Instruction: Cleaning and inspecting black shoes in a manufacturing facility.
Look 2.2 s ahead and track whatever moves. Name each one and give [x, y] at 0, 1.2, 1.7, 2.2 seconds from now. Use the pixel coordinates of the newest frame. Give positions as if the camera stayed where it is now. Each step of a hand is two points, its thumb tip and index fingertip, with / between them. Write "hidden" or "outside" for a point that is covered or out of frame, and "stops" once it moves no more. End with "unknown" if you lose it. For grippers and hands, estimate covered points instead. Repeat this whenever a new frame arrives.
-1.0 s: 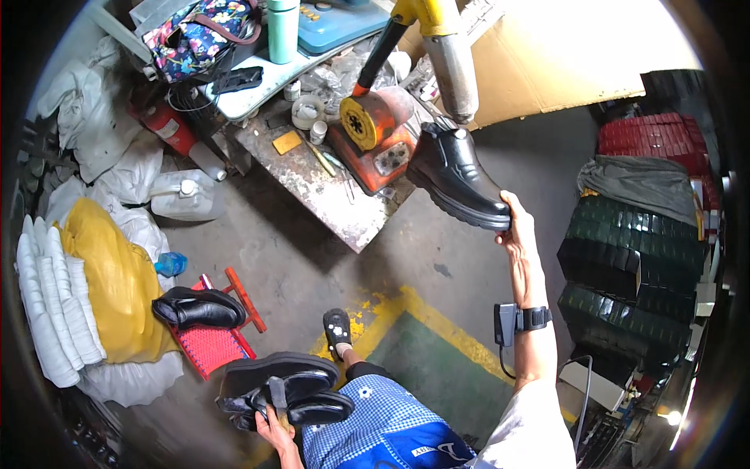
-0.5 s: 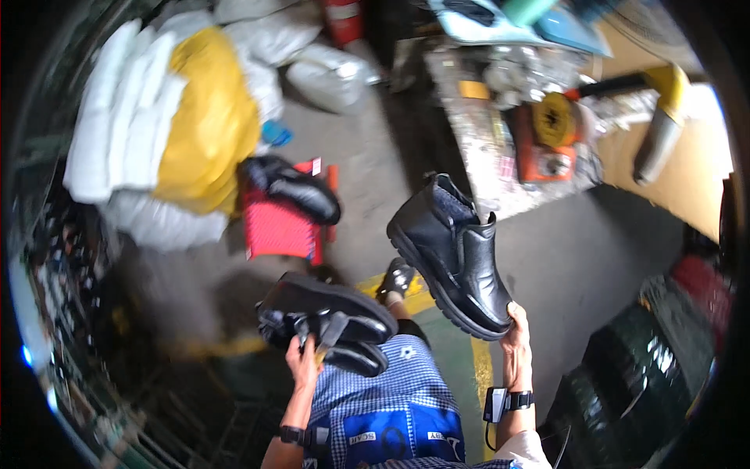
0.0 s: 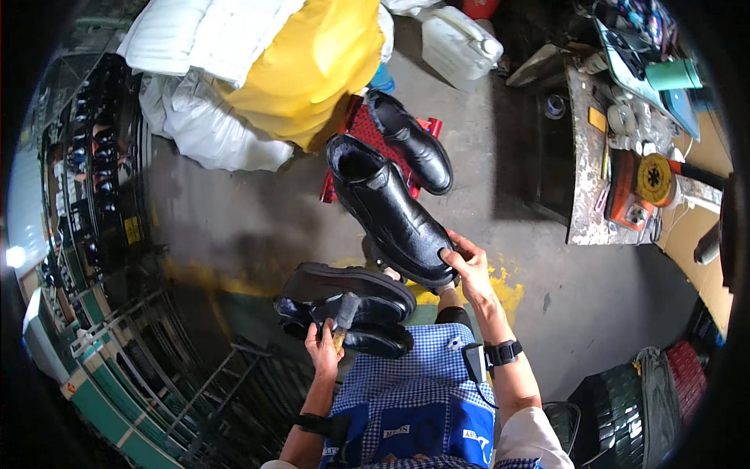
black leather ankle boot: [390, 213] [373, 174] stops
black leather ankle boot: [348, 292] [377, 271] [494, 258] [533, 263]
black leather ankle boot: [357, 335] [376, 323] [409, 293] [444, 297]
wooden-handled brush: [345, 319] [393, 348] [434, 358] [453, 348]
left hand: [328, 322]/[330, 325] [367, 324]/[352, 310] [403, 325]/[405, 317] [436, 321]/[436, 317]
right hand: [445, 253]/[445, 231] [443, 308]/[455, 270] [528, 318]/[542, 293] [555, 322]/[541, 315]

